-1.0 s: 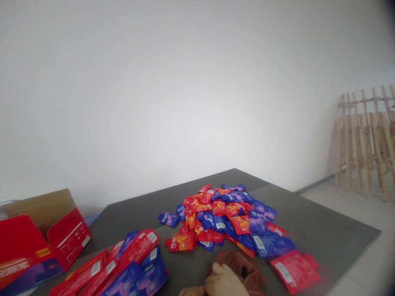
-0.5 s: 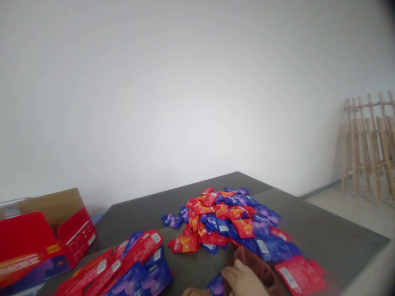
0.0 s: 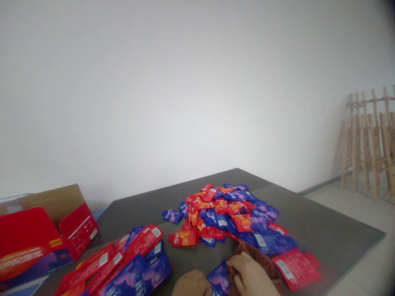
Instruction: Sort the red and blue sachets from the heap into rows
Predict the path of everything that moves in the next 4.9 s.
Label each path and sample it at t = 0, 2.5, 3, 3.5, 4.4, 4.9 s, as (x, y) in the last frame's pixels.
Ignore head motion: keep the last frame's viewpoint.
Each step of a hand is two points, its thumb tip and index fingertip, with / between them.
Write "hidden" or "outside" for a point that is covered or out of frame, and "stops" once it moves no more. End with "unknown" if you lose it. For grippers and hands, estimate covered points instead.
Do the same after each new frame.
brown cloth: (259, 265) hidden (240, 253) (229, 259) hidden hidden
blue sachet: (219, 279) hidden hidden hidden (208, 278) (204, 280)

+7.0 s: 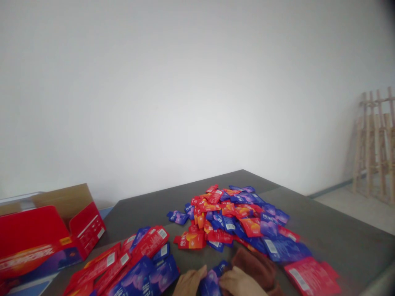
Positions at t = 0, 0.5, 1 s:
brown cloth: (253, 266) (241, 263) (262, 259)
blue sachet: (213, 280) (201, 287) (220, 276)
left hand: outside/(207, 268) (204, 295)/(205, 264) (208, 285)/(209, 263)
right hand: outside (213, 284)/(203, 280) (246, 283)/(235, 280)

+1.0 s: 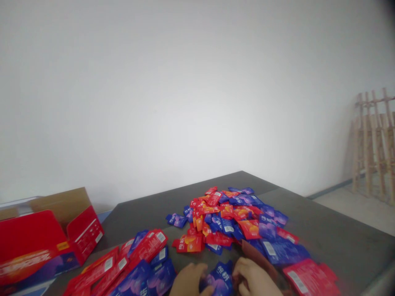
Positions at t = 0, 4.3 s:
brown cloth: (262, 261) (247, 258)
blue sachet: (220, 280) (208, 283)
left hand: (208, 289)/(209, 267) (198, 294)/(202, 277)
right hand: (246, 286)/(235, 284) (223, 276)/(214, 278)

